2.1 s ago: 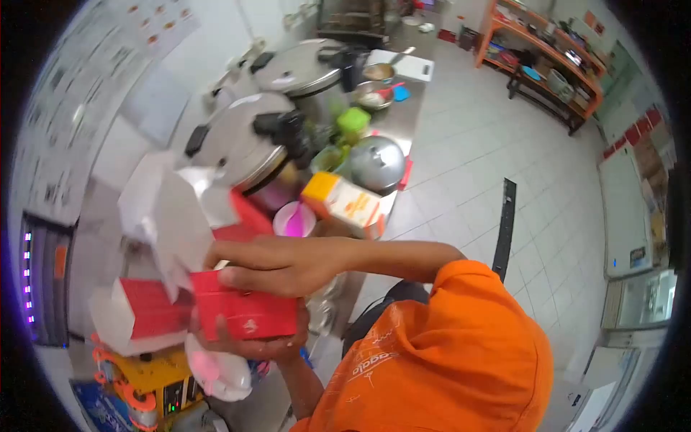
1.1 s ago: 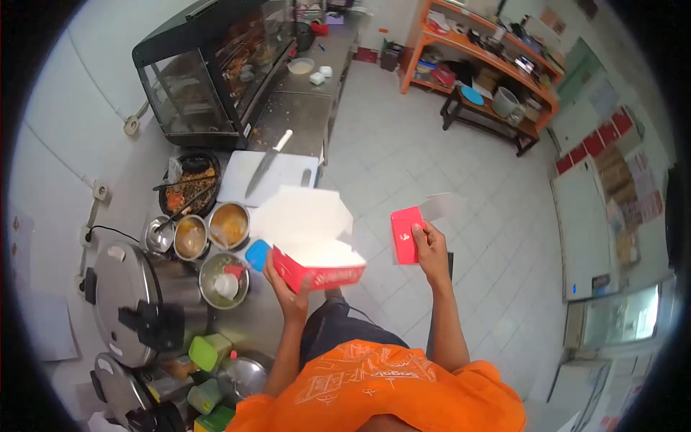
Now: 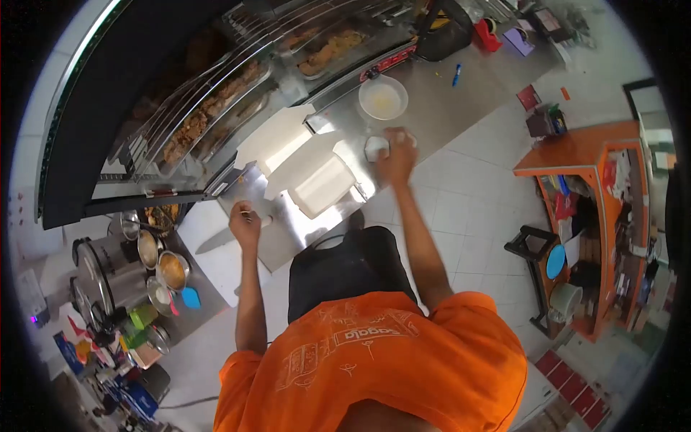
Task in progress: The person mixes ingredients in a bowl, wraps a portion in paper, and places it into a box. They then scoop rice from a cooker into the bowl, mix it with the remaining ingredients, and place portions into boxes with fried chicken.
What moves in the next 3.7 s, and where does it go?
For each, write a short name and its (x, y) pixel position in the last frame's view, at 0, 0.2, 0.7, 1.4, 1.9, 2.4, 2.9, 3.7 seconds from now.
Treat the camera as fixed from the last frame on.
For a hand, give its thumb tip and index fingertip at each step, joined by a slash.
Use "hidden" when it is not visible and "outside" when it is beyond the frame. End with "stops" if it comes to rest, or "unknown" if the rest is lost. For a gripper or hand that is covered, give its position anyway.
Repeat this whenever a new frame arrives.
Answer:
red and white takeaway box: (276, 143) (276, 143) (276, 143) (291, 144) (283, 153) stops
red and white takeaway box: (318, 180) (318, 180) (318, 180) (361, 155) (372, 138) stops
paper-wrapped rice ball: (376, 148) (376, 148) (282, 157) (279, 163) stops
paper-wrapped rice ball: (405, 140) (403, 147) (346, 178) (360, 159) (367, 149) stops
clear plastic glove: (148, 175) (148, 175) (148, 175) (148, 175) (148, 175) (121, 215) (120, 250) (175, 229)
left hand: (255, 210)/(248, 201) (366, 180)/(364, 158) (297, 167)/(281, 139) (280, 163)/(284, 149) (200, 269)/(203, 266) (153, 269)/(149, 267) (132, 261)/(125, 262) (213, 265)/(204, 268)
right hand: (381, 149)/(387, 130) (402, 157)/(402, 131) (341, 189)/(345, 159) (390, 147)/(388, 133) (178, 234)/(178, 228) (117, 203)/(120, 205) (119, 230)/(111, 230) (205, 251)/(167, 211)

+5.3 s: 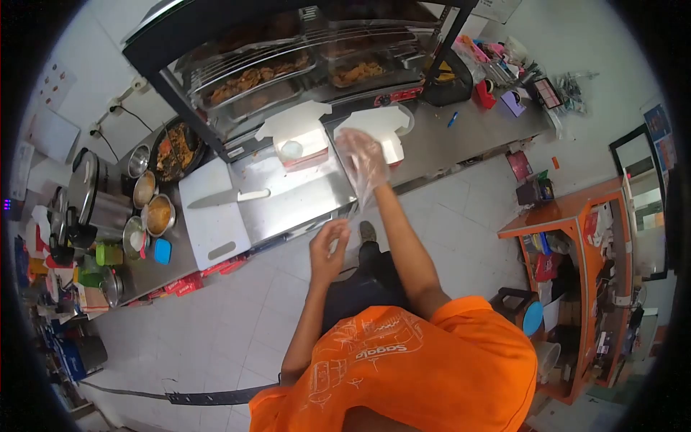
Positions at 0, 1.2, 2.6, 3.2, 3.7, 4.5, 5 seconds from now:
clear plastic glove: (362, 160) (359, 66) (352, 64) (408, 109) (399, 161) (364, 68) (392, 100)
fried chicken piece: hidden hidden hidden (394, 85) (383, 154) stops
left hand: (347, 228)/(346, 220) (352, 161)/(347, 158) (347, 163)/(342, 162) (342, 169)/(339, 168) (355, 152)/(347, 157) (365, 150)/(349, 147) (329, 166)/(324, 167)
right hand: (352, 133)/(343, 129) (353, 38)/(353, 38) (348, 43)/(348, 40) (400, 82)/(404, 67) (390, 142)/(389, 136) (356, 34)/(359, 34) (382, 69)/(384, 54)

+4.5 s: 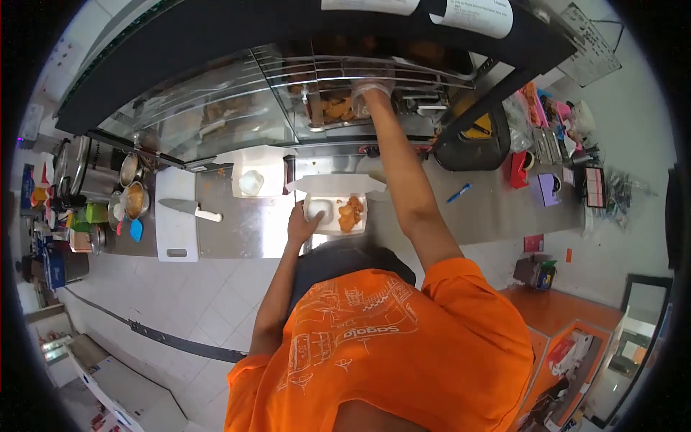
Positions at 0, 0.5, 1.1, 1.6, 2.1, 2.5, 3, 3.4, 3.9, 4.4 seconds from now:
clear plastic glove: (370, 95) (373, 164) (309, 166) (378, 139) (443, 160) (250, 223) (186, 228) (182, 165) stops
fried chicken piece: hidden (342, 135) (273, 175) (273, 174) (273, 174) (273, 174) (273, 174) (273, 174) (273, 174) hidden
small white cup: (119, 212) (119, 212) (119, 212) (119, 212) (119, 212) (119, 212) (119, 212) (119, 212) (93, 217) (110, 227)
left hand: (322, 210)/(308, 199) (272, 222)/(270, 218) (227, 216)/(228, 212) (228, 190)/(229, 185) (275, 227)/(260, 202) (199, 226)/(181, 220) (152, 257)/(136, 250) (113, 227)/(105, 218) (99, 220)/(89, 210) (113, 229)/(109, 220)
right hand: (352, 57)/(362, 55) (344, 138)/(350, 119) (273, 166)/(260, 159) (313, 108)/(321, 106) (397, 125)/(421, 118) (193, 232)/(191, 208) (152, 257)/(158, 230) (155, 208)/(154, 200) (128, 220)/(136, 221) (128, 224)/(130, 233)

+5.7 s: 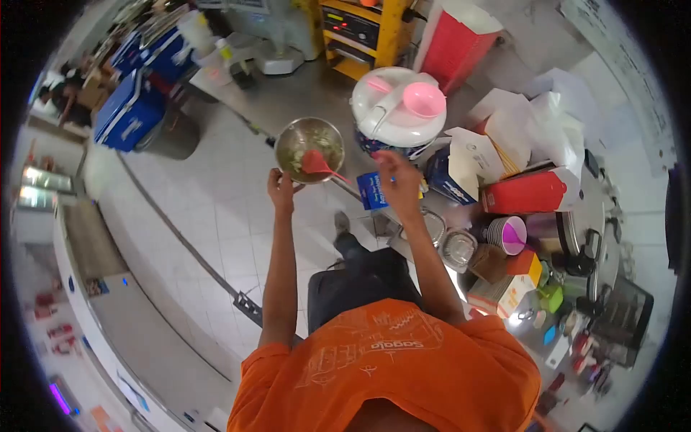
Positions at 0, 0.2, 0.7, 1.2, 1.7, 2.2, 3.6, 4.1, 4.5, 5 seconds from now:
steel mixing bowl: (310, 150) (313, 132) (312, 121) stops
red plastic spoon: (320, 164) (322, 142) stops
pink rice scoop: (421, 99) (421, 99) (461, 128) (460, 151) (405, 83) (393, 112) (338, 81) (308, 89) (386, 84) (506, 169)
white rice cooker lid: (397, 107) (397, 107) (395, 100) (416, 80) (446, 43) (446, 43) (446, 43) (446, 43) (447, 39) (404, 102)
left hand: (287, 167)/(287, 168) (290, 144)/(289, 145) (376, 109)/(379, 86) (426, 60)/(431, 50) (361, 62)/(348, 49) (358, 104)/(378, 120) (263, 96)/(273, 96) (233, 56)/(230, 50) outside (380, 97)/(408, 74)
right hand: (380, 156)/(383, 151) (409, 121)/(427, 117) (448, 130)/(461, 124) (467, 168)/(468, 164) (414, 82)/(427, 86) (400, 111)/(407, 112) (354, 92)/(351, 78) (320, 93)/(330, 93) (395, 99)/(385, 99) (490, 168)/(498, 167)

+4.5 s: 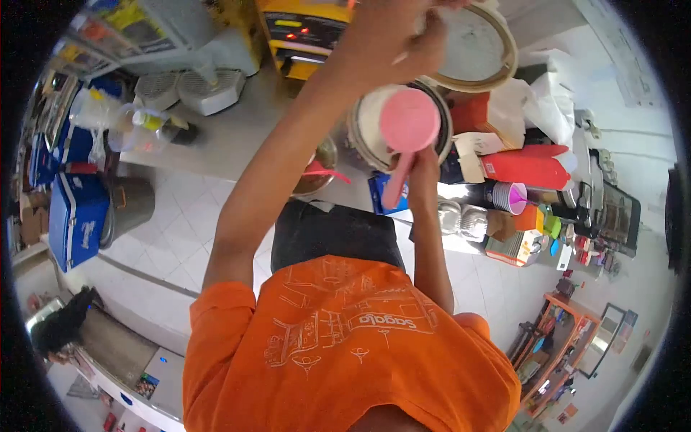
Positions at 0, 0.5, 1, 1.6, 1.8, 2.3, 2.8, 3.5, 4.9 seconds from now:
steel mixing bowl: (311, 165) (311, 165) (300, 160) (374, 246) (463, 288) (507, 288) (525, 273) (527, 277) (532, 254)
red plastic spoon: (321, 171) (321, 171) (316, 170) (379, 264) (458, 303) (503, 298) (526, 282) (531, 280) (534, 260)
pink rice scoop: (408, 123) (530, 187) (445, 121) stops
white rice cooker lid: (464, 45) (408, 114) (408, 121) stops
green measuring spoon: hidden hidden hidden hidden hidden (559, 245) (554, 227) (548, 225) (563, 251)
left hand: (447, 22)/outside (405, 142)/(439, 113) (275, 174)/(261, 166) (354, 254)/(352, 241) (459, 291)/(461, 285) (505, 289)/(505, 287) (523, 281)/(522, 277) (529, 294)/(526, 289) (533, 268)/(531, 265)
right hand: (421, 137)/(405, 136) (515, 186)/(519, 178) (435, 133)/(451, 125) (455, 284)/(460, 277) (489, 319)/(491, 314) (555, 259)/(559, 254) (555, 225)/(553, 224) (550, 228)/(550, 221) (571, 253)/(571, 250)

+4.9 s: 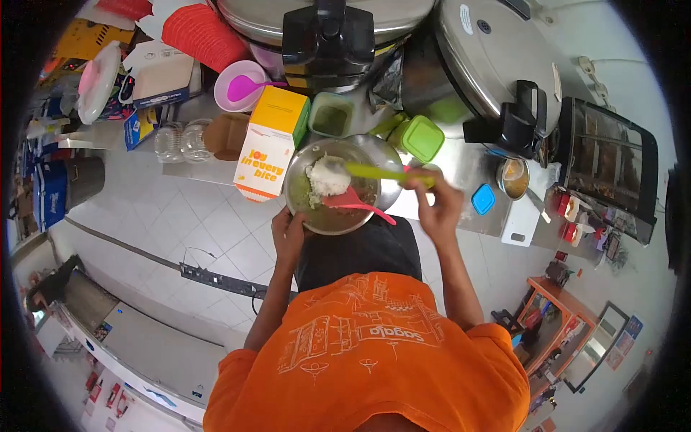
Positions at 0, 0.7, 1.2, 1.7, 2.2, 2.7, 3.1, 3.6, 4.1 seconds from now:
steel mixing bowl: (333, 187) (326, 198) (328, 193) (335, 197) (443, 224) (464, 207) (460, 197) stops
red plastic spoon: (349, 201) (342, 211) (345, 208) (354, 210) (451, 240) (484, 209) (470, 202) (466, 200) (463, 203)
green measuring spoon: (380, 173) (336, 108) (376, 140) (350, 118) (345, 127) stops
left hand: (302, 210)/(308, 203) (297, 220)/(301, 215) (298, 216)/(304, 208) (309, 221)/(312, 212) (420, 234)/(419, 225) (447, 213)/(448, 205) (442, 197)/(443, 190) (440, 195)/(441, 185) (444, 192)/(445, 181)
right hand: (411, 179)/(412, 171) (339, 106)/(345, 101) (424, 142)/(419, 139) (369, 124)/(372, 115) (463, 245)/(474, 230) (490, 223)/(490, 225) (481, 213)/(478, 207) (472, 215)/(473, 211) (475, 210)/(475, 211)

